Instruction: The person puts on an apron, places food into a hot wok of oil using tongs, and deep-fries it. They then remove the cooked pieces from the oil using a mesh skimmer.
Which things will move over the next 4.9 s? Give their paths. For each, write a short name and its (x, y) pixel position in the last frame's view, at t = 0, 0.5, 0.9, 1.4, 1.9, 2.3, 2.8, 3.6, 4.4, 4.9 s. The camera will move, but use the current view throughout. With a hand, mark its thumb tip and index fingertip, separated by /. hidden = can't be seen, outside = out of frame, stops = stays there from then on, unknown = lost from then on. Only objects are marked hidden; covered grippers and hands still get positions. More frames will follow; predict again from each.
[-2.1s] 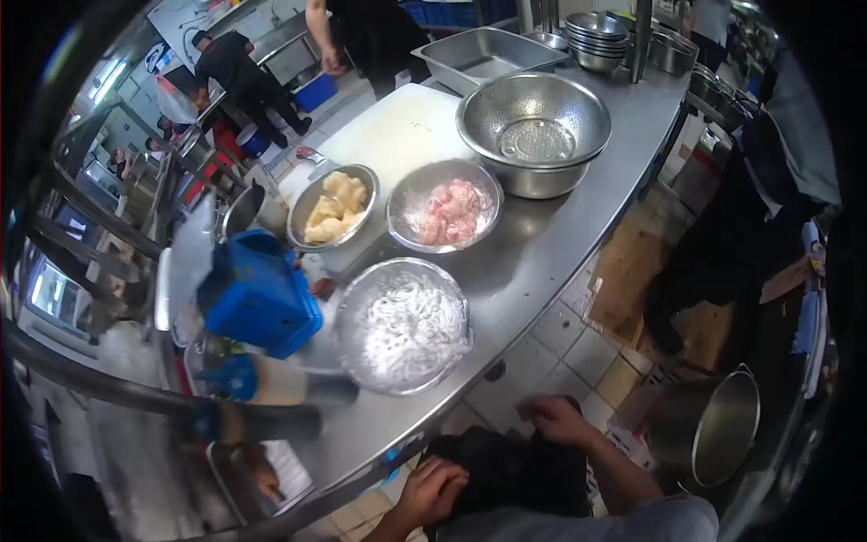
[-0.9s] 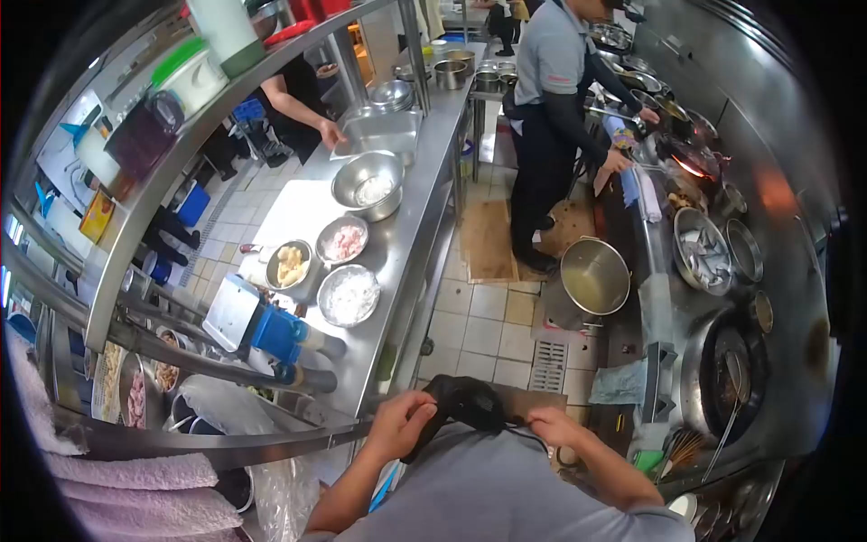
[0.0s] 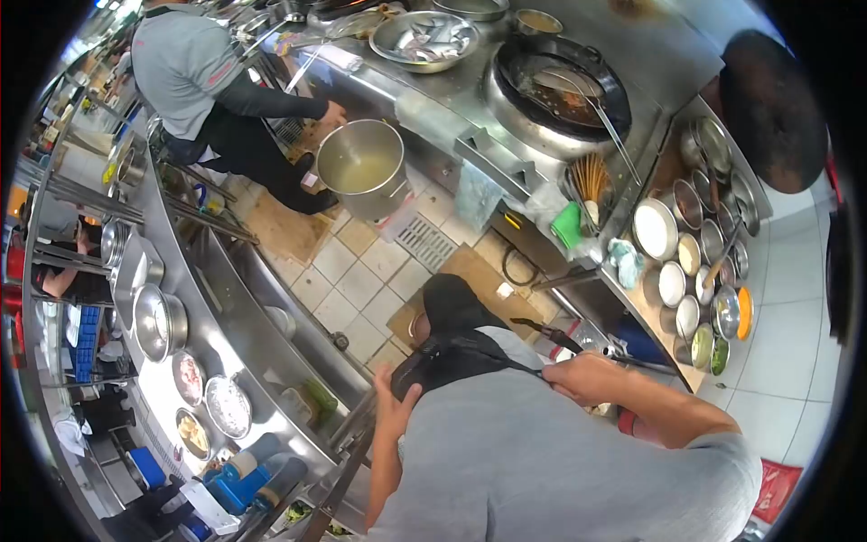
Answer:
mesh skimmer with wooden handle: (707, 152) (707, 152) (707, 152) (707, 152) (707, 152) (707, 152) (707, 152) (707, 152) (707, 152) (713, 134)
right hand: (557, 387)/(558, 380) (572, 392)/(570, 381) (546, 367)/(541, 356) (504, 349)/(498, 338) (490, 351)/(484, 340) (491, 371)/(484, 362) (545, 385)/(542, 376) (574, 387)/(571, 384) (723, 235)/(717, 241) (713, 177)/(710, 181)

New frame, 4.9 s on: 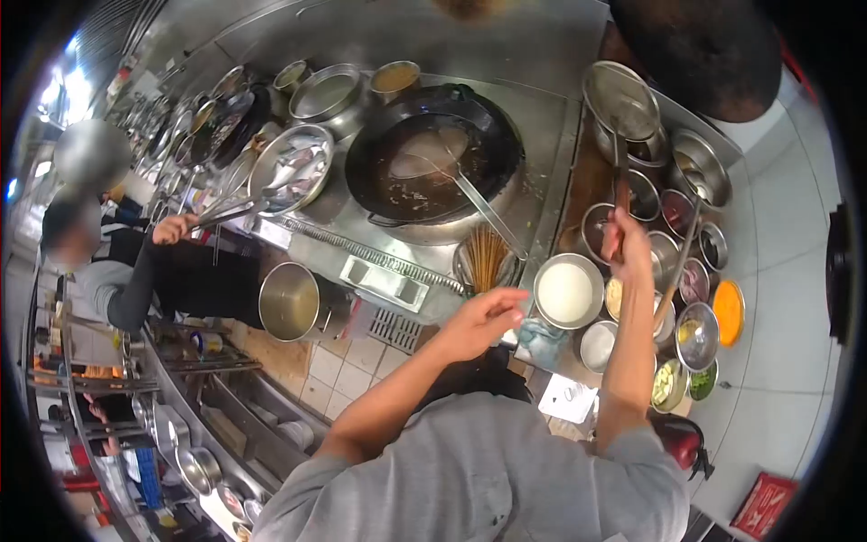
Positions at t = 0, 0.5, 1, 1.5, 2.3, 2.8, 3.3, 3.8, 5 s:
mesh skimmer with wooden handle: (620, 119) (365, 144) (336, 175) (373, 168) (357, 167) (331, 175) (317, 193) (347, 185) (358, 144)
mesh skimmer with metal handle: (439, 161) (441, 159) (459, 123) (475, 148) (484, 132) (461, 141) (399, 133) (415, 123) (521, 108)
left hand: (519, 316)/(525, 295) (408, 279)/(404, 263) (354, 287)/(352, 278) (395, 262)/(395, 268) (391, 247)/(383, 249) (357, 278)/(352, 273) (340, 303)/(339, 292) (360, 297)/(361, 287) (375, 282)/(378, 269)
right hand: (618, 209)/(614, 217) (493, 249)/(495, 247) (497, 212)/(495, 201) (483, 229)/(481, 221) (488, 236)/(490, 222) (467, 264)/(468, 266) (372, 263)/(377, 260) (382, 249)/(384, 247) (490, 233)/(479, 233)

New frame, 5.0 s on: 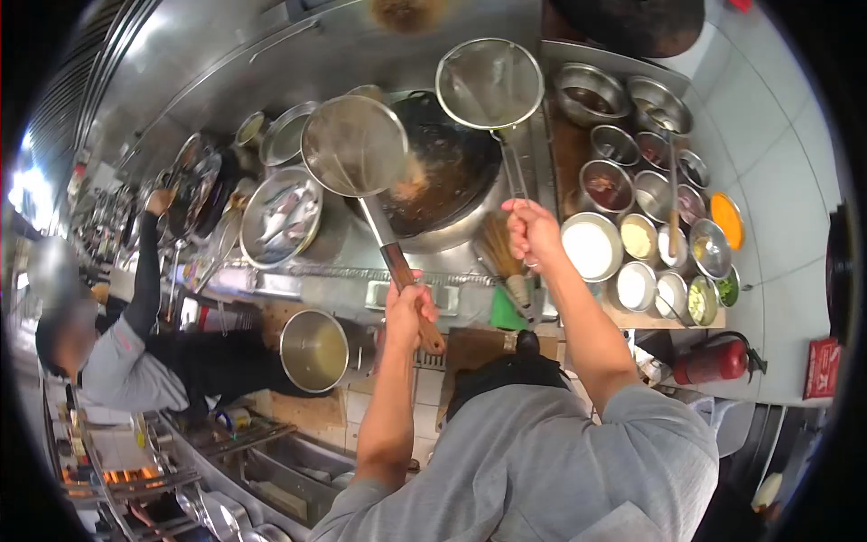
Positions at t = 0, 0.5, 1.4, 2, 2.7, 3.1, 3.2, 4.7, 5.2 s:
steel bowl for floured raw meat: outside outside outside outside outside outside outside (397, 262) (385, 264)
mesh skimmer with wooden handle: (359, 163) (598, 78) hidden hidden hidden hidden hidden (571, 110) (571, 110)
mesh skimmer with metal handle: (493, 98) (652, 79) hidden hidden hidden hidden hidden (548, 90) (548, 90)
metal tongs: (496, 275) hidden hidden (513, 281) (528, 269) (463, 287) (427, 319) (477, 152) (413, 220)
left hand: (422, 286)/(419, 274) (612, 144)/(614, 148) (466, 375)/(467, 370) outside outside outside outside (383, 292)/(384, 299) (368, 293)/(372, 299)
right hand: (518, 206)/(508, 209) (665, 159)/(657, 159) (608, 177)/(611, 170) (498, 295)/(515, 290) (539, 304)/(554, 287) (497, 328)/(503, 299) (458, 361)/(456, 328) (508, 145)/(514, 141) (453, 201)/(420, 188)

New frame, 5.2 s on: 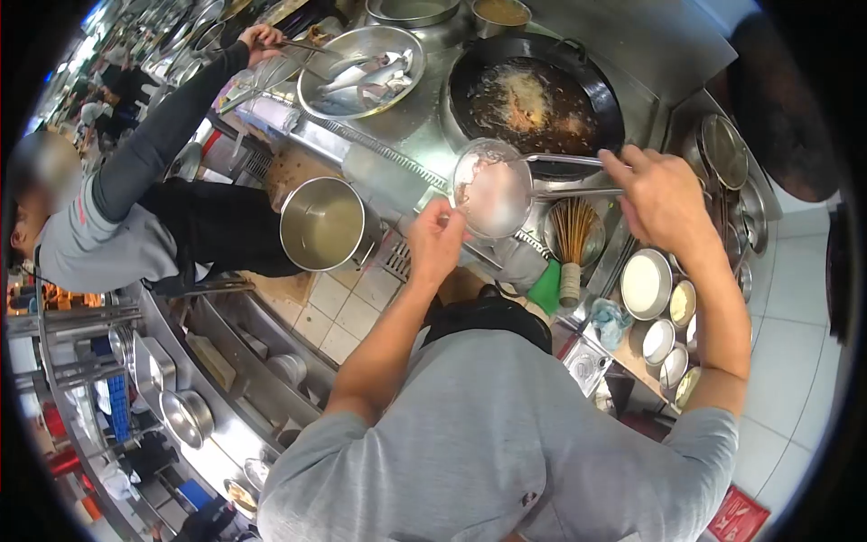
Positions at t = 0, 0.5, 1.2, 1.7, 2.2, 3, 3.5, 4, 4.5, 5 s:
steel bowl for floured raw meat: (492, 188) (505, 179) (497, 179) (488, 176) (470, 197) (492, 184) (497, 163) (468, 177) (483, 175) (488, 172)
metal tongs: (572, 173) (595, 166) (581, 166) (613, 120) (601, 95) (601, 175) (630, 145) (598, 150) (594, 167) (595, 178)
left hand: (460, 210)/(459, 219) (473, 197)/(471, 208) (473, 202)/(471, 211) (461, 196)/(460, 206) (442, 221)/(443, 228) (464, 208)/(464, 216) (475, 186)/(474, 194) (444, 206)/(447, 210) (458, 206)/(460, 212) (466, 203)/(467, 207)
right hand: (635, 194)/(614, 156) (663, 194)/(647, 162) (643, 191)/(627, 157) (657, 146)/(654, 129) (623, 117)/(630, 113) (667, 208)/(656, 177) (684, 180)/(675, 151) (634, 169)/(634, 161) (652, 200)/(643, 167) (656, 213)/(647, 184)

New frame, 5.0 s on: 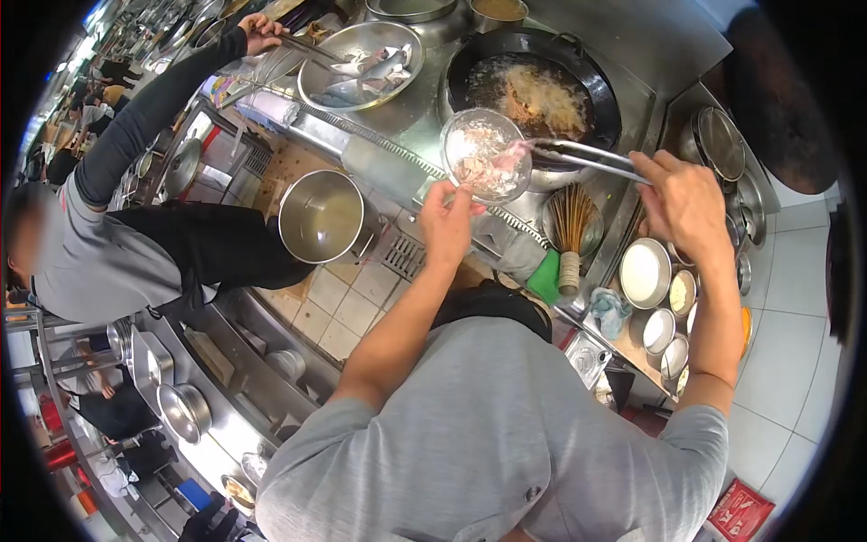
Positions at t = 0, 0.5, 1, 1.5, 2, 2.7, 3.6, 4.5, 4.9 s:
steel bowl for floured raw meat: (486, 157) (463, 159) (419, 172) (419, 190) (425, 181) (437, 164) (474, 172) (410, 195) (346, 297)
metal tongs: (591, 157) (598, 141) (594, 140) (532, 201) (586, 169) (563, 135) (568, 252) (571, 251) (561, 250)
left hand: (465, 186)/(466, 191) (448, 189)/(449, 196) (422, 199)/(424, 206) (421, 215)/(421, 222) (425, 206)/(426, 211) (423, 191)/(423, 195) (428, 201)/(425, 203) (387, 224)/(387, 225) (353, 302)/(354, 302)
right hand: (652, 190)/(642, 161) (632, 165)/(632, 151) (612, 177)/(613, 150) (557, 232)/(547, 197) (601, 210)/(595, 171) (585, 161)/(589, 150) (589, 271)/(600, 276) (556, 276)/(595, 261) (548, 295)/(558, 285)

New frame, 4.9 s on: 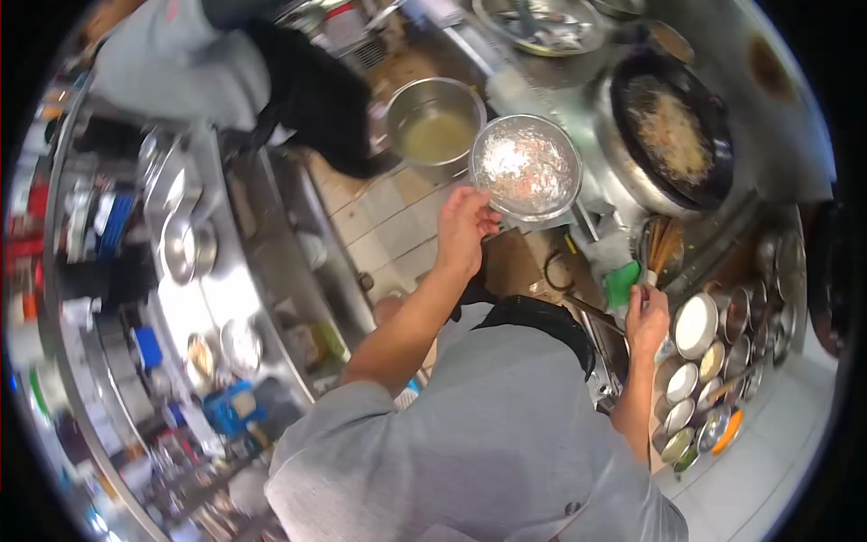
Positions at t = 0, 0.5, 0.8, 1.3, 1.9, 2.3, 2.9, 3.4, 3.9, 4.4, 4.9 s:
steel bowl for floured raw meat: (526, 168) (292, 300) (213, 284) (209, 295) (211, 307) stops
mesh skimmer with metal handle: (782, 257) (782, 257) (782, 257) (782, 257) (782, 257) (782, 257) (782, 257) (803, 284) (727, 152) (713, 142) (715, 136)
blue-green cloth: hidden (543, 204) (543, 204) (543, 204) (543, 204) (543, 204) hidden hidden (543, 208) (505, 229) (510, 232)
left hand: (487, 191)/(486, 193) (296, 323)/(300, 320) (227, 296)/(231, 292) (221, 286)/(227, 281) (342, 245)/(348, 244) (476, 270)/(473, 250) (538, 267)/(537, 264) (536, 229)/(533, 226) (552, 198)/(545, 188) (466, 252)/(456, 254) (470, 269)/(463, 274)
right hand: (641, 289)/(649, 287) (559, 328)/(563, 323) (566, 366)/(567, 367) (548, 365)/(546, 360) (542, 371)/(542, 367) (613, 406)/(600, 408) (768, 334)/(761, 336) (786, 342)/(785, 343) (718, 274)/(723, 260) (692, 216)/(696, 205) (695, 224)/(700, 212)

